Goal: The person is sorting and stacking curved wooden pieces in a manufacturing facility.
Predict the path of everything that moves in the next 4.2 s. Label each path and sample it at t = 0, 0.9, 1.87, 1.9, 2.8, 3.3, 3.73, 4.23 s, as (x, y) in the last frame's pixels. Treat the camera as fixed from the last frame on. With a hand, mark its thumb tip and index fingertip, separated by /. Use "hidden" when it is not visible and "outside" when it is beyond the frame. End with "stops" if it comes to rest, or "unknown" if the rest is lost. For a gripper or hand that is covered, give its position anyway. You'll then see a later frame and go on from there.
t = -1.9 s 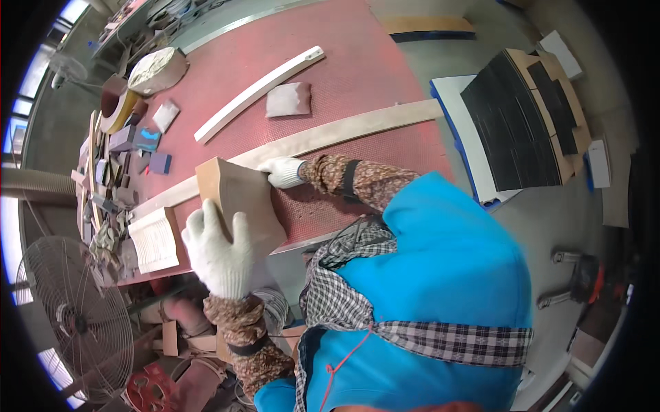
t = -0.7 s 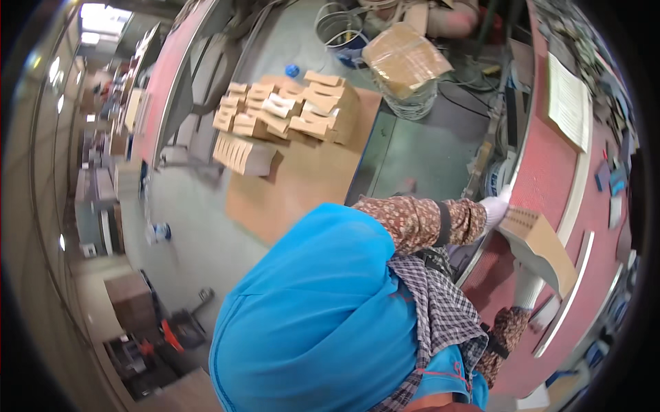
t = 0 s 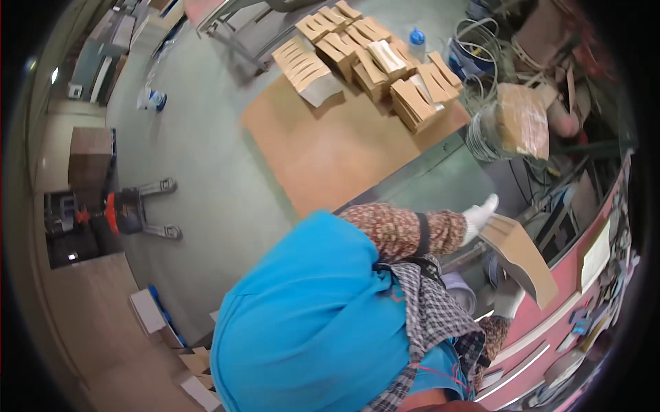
stack of curved wooden pieces: (517, 259) (351, 127) (328, 113) (329, 112) (320, 106) (324, 106) (329, 106) (338, 107)
left hand: (495, 195)/(501, 223) (309, 117)/(331, 124) (329, 125)/(326, 121) (330, 125)/(326, 121) (318, 116)/(316, 113) (309, 109)/(317, 107) stops
right hand: (508, 272)/(516, 261) (376, 104)/(376, 111) (349, 92)/(349, 100) (349, 92)/(348, 99) (346, 86)/(348, 93) (345, 87)/(349, 95) (342, 81)/(339, 89) (346, 84)/(344, 88)

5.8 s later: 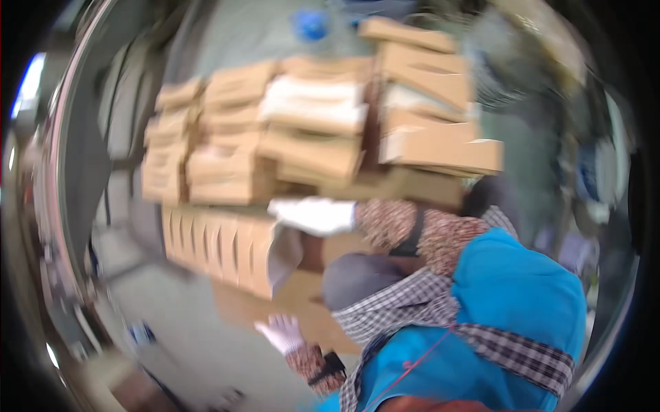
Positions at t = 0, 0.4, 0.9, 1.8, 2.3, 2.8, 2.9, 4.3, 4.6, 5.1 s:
left hand: (256, 320)/(272, 305) (232, 222)/(279, 206) unknown
right hand: (284, 215)/(278, 211) (447, 260)/(419, 245) (629, 232)/(615, 231) unknown

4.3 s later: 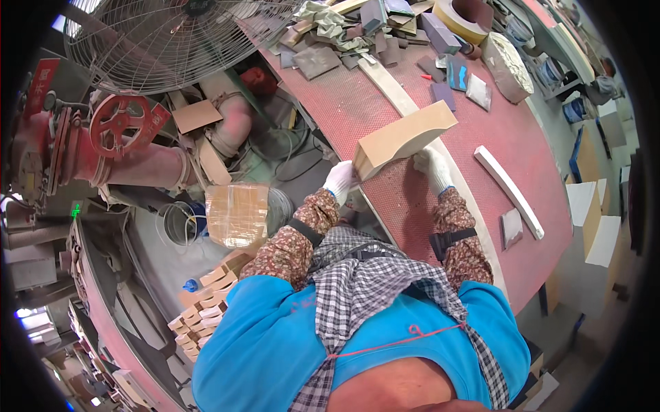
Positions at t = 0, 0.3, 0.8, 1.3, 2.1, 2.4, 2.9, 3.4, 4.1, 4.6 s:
stack of curved wooden pieces: (404, 139) (406, 142) (404, 141) (404, 136) (390, 130) (387, 137) (399, 139) (357, 165) (303, 340) (295, 358)
left hand: (356, 162)/(361, 165) (352, 169)/(356, 168) (350, 164)/(358, 165) (351, 155)/(357, 158) (348, 162)/(352, 157) (347, 161)/(350, 154) (348, 141)/(360, 139) (300, 194)/(316, 182) (301, 366)/(303, 352) (307, 367)/(306, 361)
right hand: (423, 144)/(416, 146) (426, 144)/(417, 145) (423, 142)/(415, 143) (423, 140)/(416, 142) (414, 145)/(407, 152) (417, 148)/(408, 156) (410, 160)/(411, 149) (378, 162)/(370, 151) (288, 284)/(285, 283) (268, 315)/(266, 310)

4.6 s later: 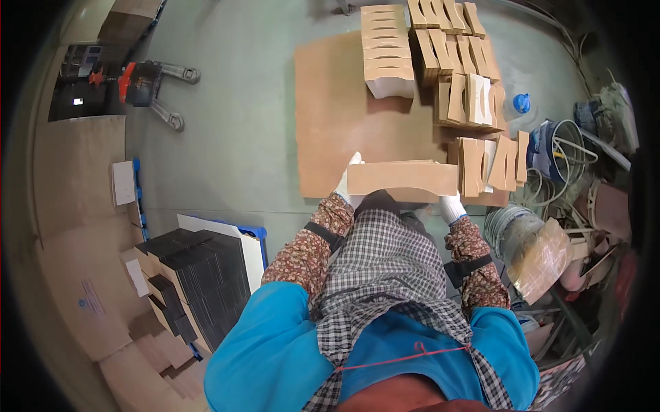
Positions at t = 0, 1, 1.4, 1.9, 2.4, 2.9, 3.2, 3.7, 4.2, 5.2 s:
stack of curved wooden pieces: (402, 179) (397, 122) (408, 117) (401, 111) (398, 109) (399, 111) (400, 111) (402, 114) (403, 117) (417, 136)
left hand: (357, 158)/(368, 168) (366, 112)/(373, 113) (365, 109)/(375, 112) (357, 107)/(355, 107) (348, 98)/(350, 101) (349, 98)/(349, 100) (350, 98)/(349, 99) (346, 94)/(344, 93) (347, 91)/(346, 92) (348, 63)/(347, 66)
right hand: (440, 179)/(436, 174) (414, 130)/(412, 130) (405, 134)/(408, 130) (397, 129)/(402, 120) (399, 127)/(402, 120) (398, 128)/(401, 120) (400, 128)/(402, 120) (409, 136)/(409, 129) stops

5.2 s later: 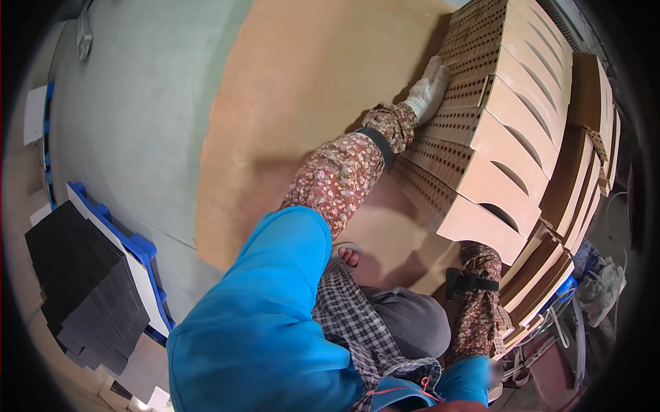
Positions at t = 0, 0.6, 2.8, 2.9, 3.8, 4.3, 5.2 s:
stack of curved wooden pieces: (474, 224) (472, 224) (535, 269) (535, 268) (540, 275) stops
thin bunch of curved wooden pieces: hidden hidden (518, 186) (518, 185) (520, 182) (524, 169) (493, 113)
left hand: (445, 68)/(432, 57) (441, 67)/(433, 61) (471, 206)/(499, 182) (471, 208)/(497, 185) (492, 173)/(512, 151) (493, 169)/(510, 139) (478, 246)/(493, 233)
right hand: (467, 208)/(475, 197) (464, 209)/(474, 198) (487, 231)/(507, 224) (487, 229)/(507, 223) (496, 237)/(511, 227) (490, 235)/(504, 226) (404, 280)/(402, 265)

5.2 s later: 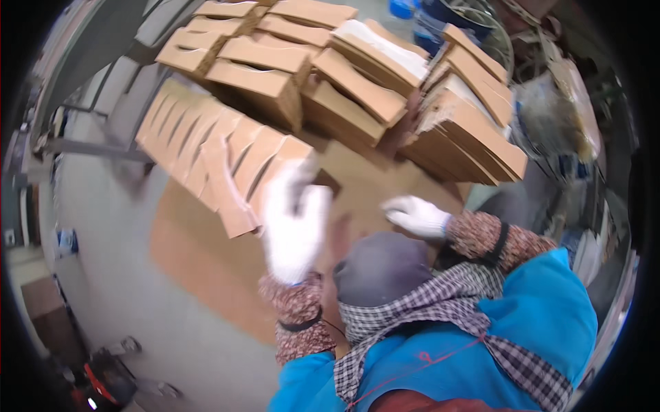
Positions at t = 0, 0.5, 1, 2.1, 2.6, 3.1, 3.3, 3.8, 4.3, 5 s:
tall stack of white-edged curved wooden pieces: (466, 142) (466, 142) (465, 142) (589, 189) hidden hidden hidden hidden (614, 211) (619, 219)
left hand: (313, 192)/(305, 172) (391, 157)/(386, 151) (394, 123)/(389, 132) (449, 149)/(466, 168) (553, 156)/(547, 185) (580, 185)/(572, 218) (583, 167)/(583, 191) (598, 145)/(597, 167) (584, 164)/(588, 149) (583, 176)/(578, 166)
right hand: (390, 217)/(385, 209) (462, 200)/(461, 207) (468, 182)/(454, 183) (491, 217)/(473, 216) (549, 242)/(527, 233) (549, 271)/(534, 262) (579, 246)/(562, 239) (601, 197)/(592, 188) (598, 215)/(593, 208) (563, 266)/(557, 274)

